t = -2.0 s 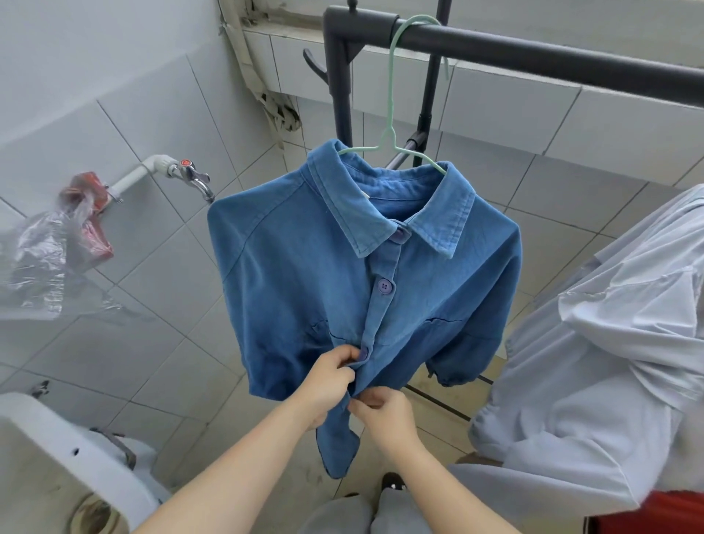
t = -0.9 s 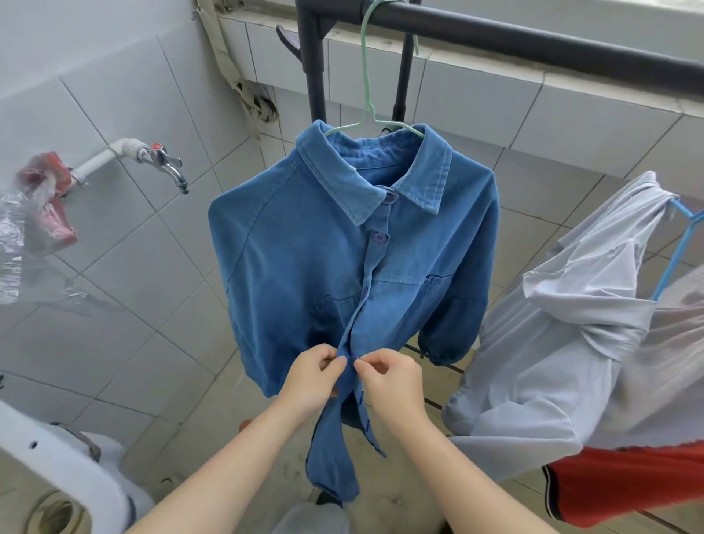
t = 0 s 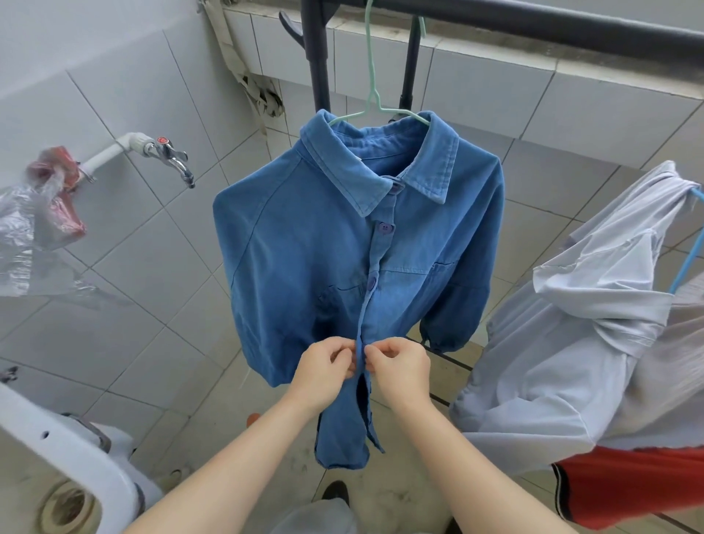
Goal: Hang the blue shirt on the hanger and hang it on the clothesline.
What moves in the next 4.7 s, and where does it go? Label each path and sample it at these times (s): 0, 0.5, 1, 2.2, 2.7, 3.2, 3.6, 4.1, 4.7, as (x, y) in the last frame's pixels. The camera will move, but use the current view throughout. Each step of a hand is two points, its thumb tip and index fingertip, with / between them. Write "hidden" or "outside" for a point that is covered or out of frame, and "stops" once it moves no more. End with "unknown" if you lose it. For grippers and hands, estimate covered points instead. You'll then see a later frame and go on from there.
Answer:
left hand: (349, 349)/(366, 348) (354, 348)/(356, 355) (354, 341)/(359, 349) (332, 358)/(337, 347) (342, 345)/(357, 346) (337, 342)/(350, 343) (334, 349)/(340, 337) (293, 393)/(288, 406) (331, 381)/(323, 390)
right hand: (368, 344)/(363, 352) (356, 358)/(349, 351) (373, 353)/(367, 364) (350, 415)/(319, 380) (343, 394)/(336, 375) (340, 390)/(351, 393) (348, 391)/(350, 395) (352, 392)/(356, 396) (344, 383)/(345, 390)

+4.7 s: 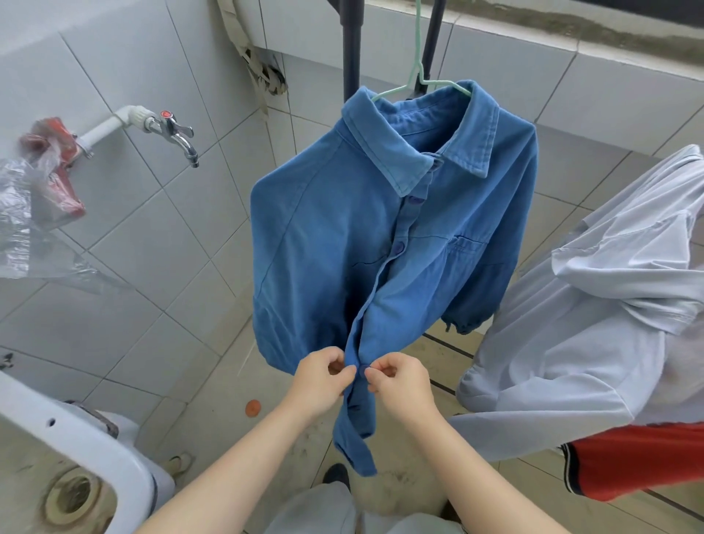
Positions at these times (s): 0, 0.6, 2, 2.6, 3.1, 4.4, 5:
left hand: (351, 364)/(343, 374) (357, 370)/(350, 372) (359, 349)/(364, 355) (360, 341)/(356, 336) (336, 364)/(353, 356) (297, 401)/(303, 396) (344, 382)/(350, 366)

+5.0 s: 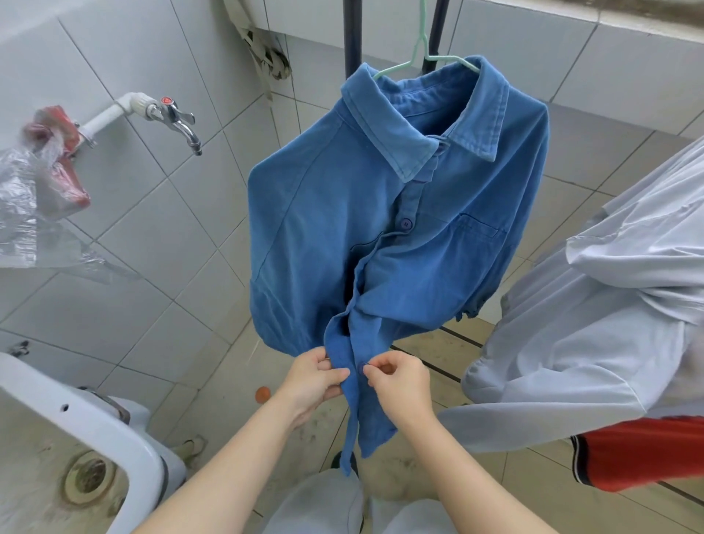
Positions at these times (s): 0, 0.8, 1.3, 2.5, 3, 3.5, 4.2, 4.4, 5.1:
left hand: (348, 371)/(354, 356) (353, 363)/(360, 350) (362, 359)/(373, 345) (363, 353)/(363, 359) (368, 356)/(372, 365) (361, 358)/(366, 367) (375, 362)/(376, 371) (369, 361)/(370, 369) (350, 334)/(355, 315)
right hand: (365, 364)/(363, 368) (363, 352)/(362, 358) (375, 349)/(371, 353) (360, 364)/(368, 352) (388, 365)/(377, 349) (373, 358)/(372, 362) (390, 363)/(380, 363) (382, 364)/(377, 371) (415, 345)/(413, 342)

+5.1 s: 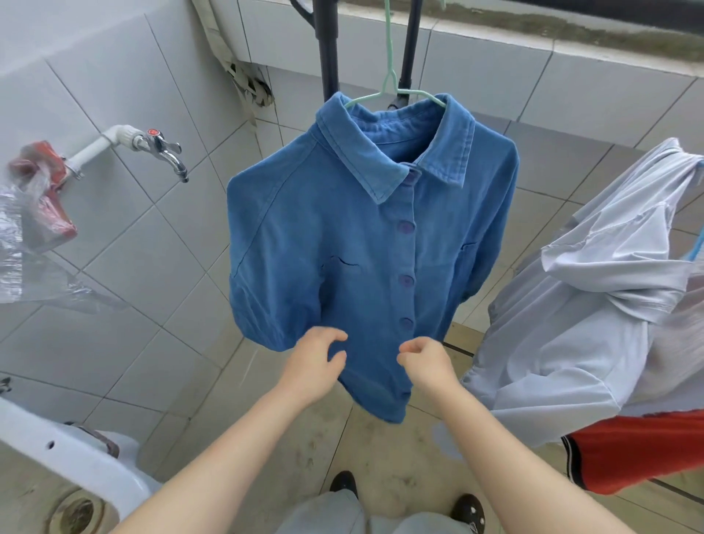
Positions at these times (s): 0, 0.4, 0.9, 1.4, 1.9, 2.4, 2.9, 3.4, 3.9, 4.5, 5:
blue button-up shirt: (368, 251) (368, 251) (356, 249) (350, 267) (399, 261) (400, 255) (378, 259) (432, 252) (415, 256) (376, 269) (405, 237)
mint green wire hanger: (391, 84) (391, 84) (388, 70) (413, 80) (411, 78) (418, 90) (410, 83) (430, 92) (444, 87) (425, 90) (431, 93)
light gray hoodie on blue hanger: (577, 308) (577, 308) (577, 308) (577, 308) (577, 308) (577, 308) (577, 308) (577, 308) (580, 256) (499, 301) (552, 287)
beige pants on hanger: (673, 352) (673, 352) (673, 352) (673, 352) (673, 352) (673, 352) (673, 352) (673, 352) (673, 352) (673, 352) outside
left hand: (341, 349)/(345, 331) (303, 211)/(268, 170) (258, 232)/(244, 195) (230, 258)/(231, 252) (352, 119)/(365, 138) (368, 128)/(361, 149) (396, 144)/(398, 134) (428, 219)/(411, 144) (415, 216)/(419, 130) (398, 202)/(383, 130) (532, 281)/(564, 232)
right hand: (405, 356)/(403, 354) (482, 163)/(476, 139) (368, 78)/(361, 85) (402, 64)/(418, 93) (396, 64)/(409, 99) (460, 76)/(470, 113) (437, 130)/(449, 106) (646, 228)/(686, 177) (579, 296)/(628, 221) (641, 277)/(691, 255) (681, 328)/(694, 293)

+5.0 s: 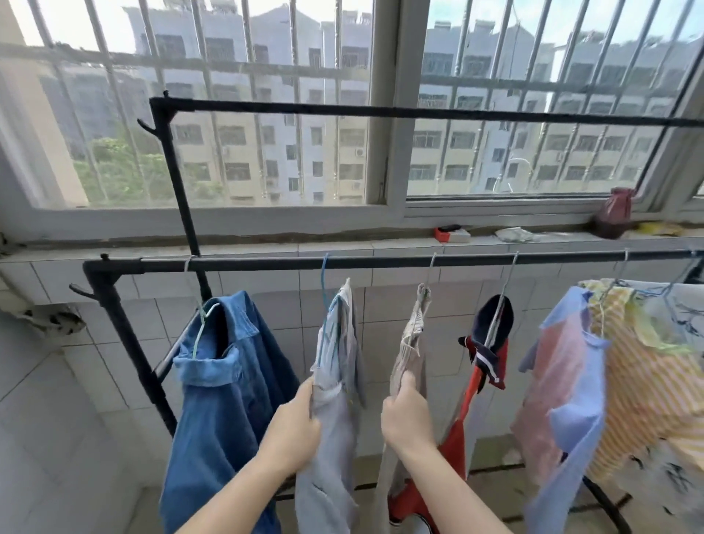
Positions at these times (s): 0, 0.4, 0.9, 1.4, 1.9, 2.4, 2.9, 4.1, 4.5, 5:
light gray hoodie on blue hanger: (332, 407) (314, 416) (307, 410) (336, 424) stops
beige pants on hanger: (405, 385) (384, 386) (388, 407) (424, 403) (446, 400) stops
red and white polo shirt on hanger: (468, 407) (468, 407) (473, 414) (481, 420) (507, 429) (514, 404) (501, 413) (535, 424) stops
pink top with light blue sleeves on hanger: (561, 396) (561, 396) (561, 396) (561, 396) (561, 396) (563, 373) (545, 397) (566, 387) (560, 376) (552, 396)
yellow striped shirt on hanger: (644, 380) (644, 380) (644, 380) (644, 380) (644, 380) (644, 380) (644, 380) (644, 380) (644, 380) (672, 375)
white floral garment on hanger: (665, 462) (665, 462) (665, 462) (665, 462) (665, 462) (665, 462) (665, 462) (665, 462) outside outside
left hand: (310, 412)/(319, 369) (288, 409)/(293, 375) (315, 407)/(299, 363) (441, 429)/(454, 409) (552, 442)/(506, 394) (592, 421)/(586, 387) (522, 407)/(517, 386) (662, 408)/(625, 359) (697, 394)/(671, 353) outside
right hand: (398, 401)/(399, 375) (391, 403)/(398, 366) (438, 390)/(458, 360) (497, 421)/(503, 371) (573, 398)/(558, 392) (586, 399)/(570, 371) (603, 413)/(582, 380) outside outside outside

